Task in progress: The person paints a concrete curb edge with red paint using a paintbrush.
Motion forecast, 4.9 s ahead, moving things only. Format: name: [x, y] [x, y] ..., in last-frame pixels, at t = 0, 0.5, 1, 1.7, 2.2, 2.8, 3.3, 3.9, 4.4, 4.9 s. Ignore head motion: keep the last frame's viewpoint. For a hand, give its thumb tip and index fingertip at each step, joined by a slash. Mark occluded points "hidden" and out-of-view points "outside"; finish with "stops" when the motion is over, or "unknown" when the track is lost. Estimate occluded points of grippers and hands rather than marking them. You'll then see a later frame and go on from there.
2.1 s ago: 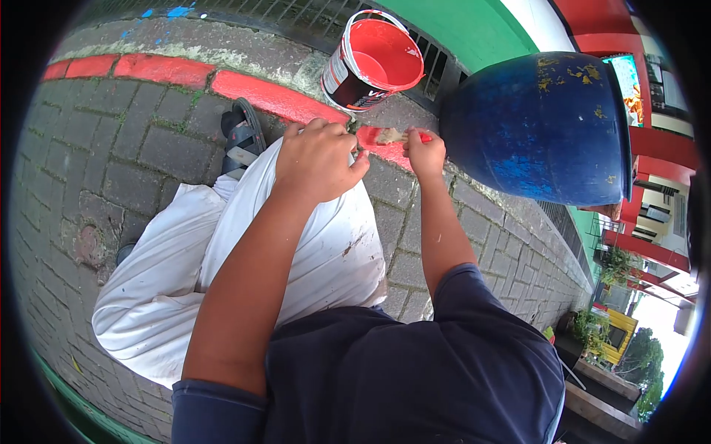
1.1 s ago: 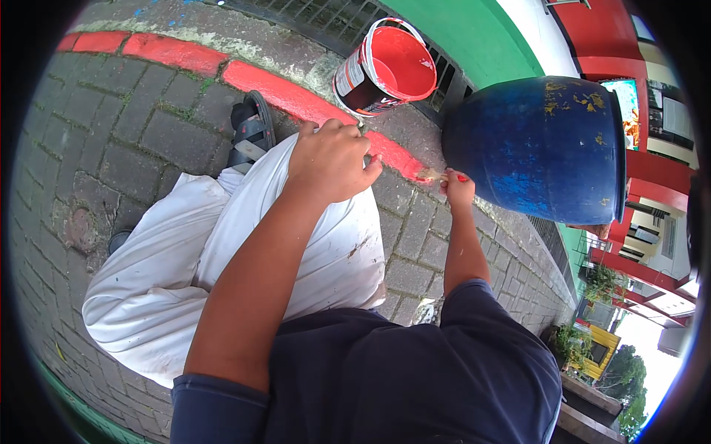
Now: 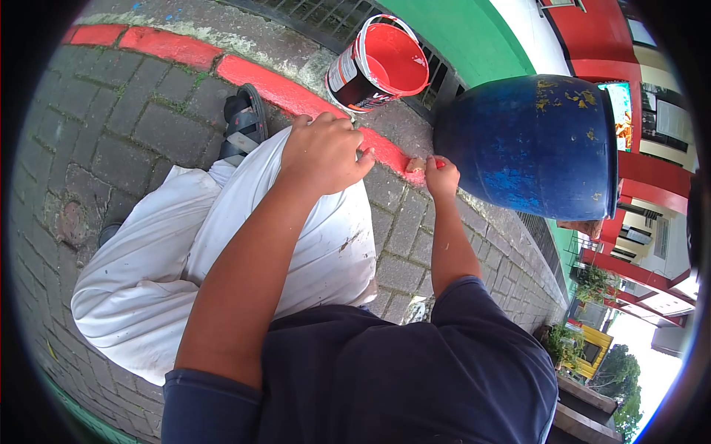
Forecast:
paintbrush with red handle: [420, 164] [442, 177] [406, 149] [439, 69] [380, 58] [418, 83] [418, 87] [440, 115] [389, 139] [396, 140]
right hand: [431, 155]/[433, 158] [450, 170]/[450, 175] [420, 141]/[417, 146] [463, 62]/[457, 65] [383, 43]/[388, 54] [433, 87]/[435, 84] [430, 98]/[433, 93] [471, 141]/[461, 133] [414, 145]/[406, 145] [420, 144]/[411, 144]

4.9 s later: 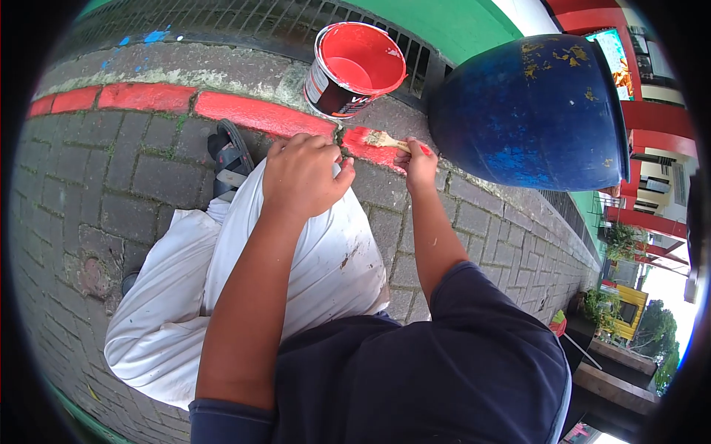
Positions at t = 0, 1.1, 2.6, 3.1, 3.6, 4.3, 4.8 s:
paintbrush with red handle: [386, 140] [440, 174] [452, 179] [433, 158] [424, 147] [423, 156] [421, 156]
right hand: [411, 139]/[402, 141] [454, 172]/[450, 174] [462, 172]/[464, 174] [442, 145]/[445, 149] [437, 136]/[438, 140] [440, 152]/[435, 155] [436, 156]/[432, 158]

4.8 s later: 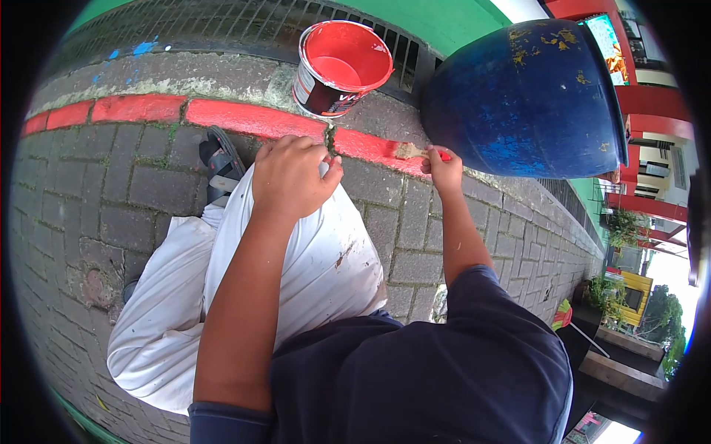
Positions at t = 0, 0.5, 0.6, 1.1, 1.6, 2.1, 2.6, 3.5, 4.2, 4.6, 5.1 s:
paintbrush with red handle: [413, 151] [430, 159] [440, 171] [415, 113] [347, 54] [342, 55] [377, 64] [405, 111] [414, 152] [407, 155] [442, 181]
right hand: [428, 149]/[425, 152] [441, 152]/[442, 157] [450, 160]/[454, 164] [434, 105]/[431, 108] [349, 42]/[355, 42] [347, 40]/[353, 45] [389, 75]/[390, 68] [439, 135]/[426, 129] [439, 171]/[432, 165] [435, 169]/[428, 165] [464, 185]/[458, 185]

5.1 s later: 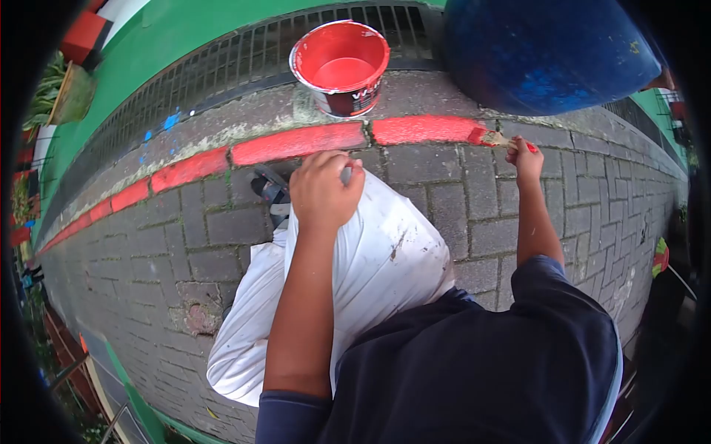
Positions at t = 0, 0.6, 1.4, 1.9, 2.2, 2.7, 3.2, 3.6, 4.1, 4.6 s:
paintbrush with red handle: [495, 139] [515, 137] [505, 134] [503, 128] [489, 124] [493, 129] [504, 127] [497, 123] [493, 134] [503, 139]
right hand: [518, 136]/[513, 138] [522, 128]/[526, 130] [515, 124]/[519, 124] [510, 114]/[515, 119] [503, 115]/[504, 119] [503, 120]/[506, 121] [521, 122]/[517, 126] [518, 117]/[514, 122] [499, 130]/[502, 128] [510, 133]/[511, 134]

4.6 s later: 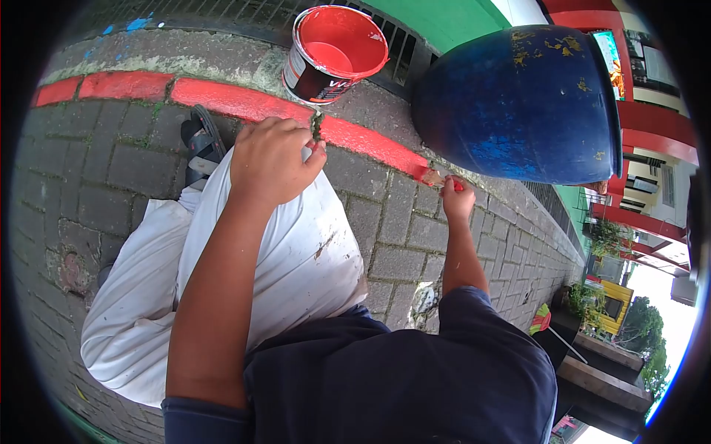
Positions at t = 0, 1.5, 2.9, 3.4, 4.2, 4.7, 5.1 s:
paintbrush with red handle: [438, 180] [439, 170] [449, 191] [410, 141] [431, 221] [427, 218] [427, 218]
left hand: [318, 146]/[303, 146] [315, 149]/[300, 148] [312, 147]/[298, 147] [298, 142]/[296, 142] [320, 143]/[306, 130] [322, 23]/[278, 25] [393, 144]/[405, 107]
right hand: [447, 177]/[446, 178] [455, 174]/[451, 176] [459, 187]/[462, 189] [416, 157]/[420, 145] [404, 239]/[411, 230] stops

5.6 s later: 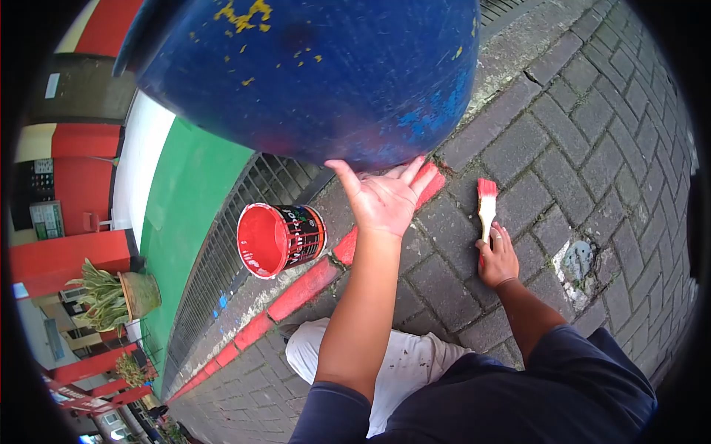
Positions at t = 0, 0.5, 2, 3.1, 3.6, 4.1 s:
paintbrush with red handle: [487, 209] [485, 210] [485, 210] [516, 198] [602, 164] [600, 163]
bucket of red paint: [280, 239] [280, 239] [284, 238] [432, 290] [472, 280] [554, 94]
large blue plastic barrel: [311, 75] [308, 70] outside stops
left hand: [321, 165]/[384, 145] [298, 133]/[339, 135] [239, 235]/[245, 237] [399, 353]/[392, 326] [485, 311]/[474, 286] [602, 29]/[575, 51]
right hand: [482, 255]/[479, 244] [482, 256]/[478, 245] [482, 254]/[478, 244] [515, 242]/[512, 228] [584, 191]/[587, 179] [582, 192]/[586, 177]

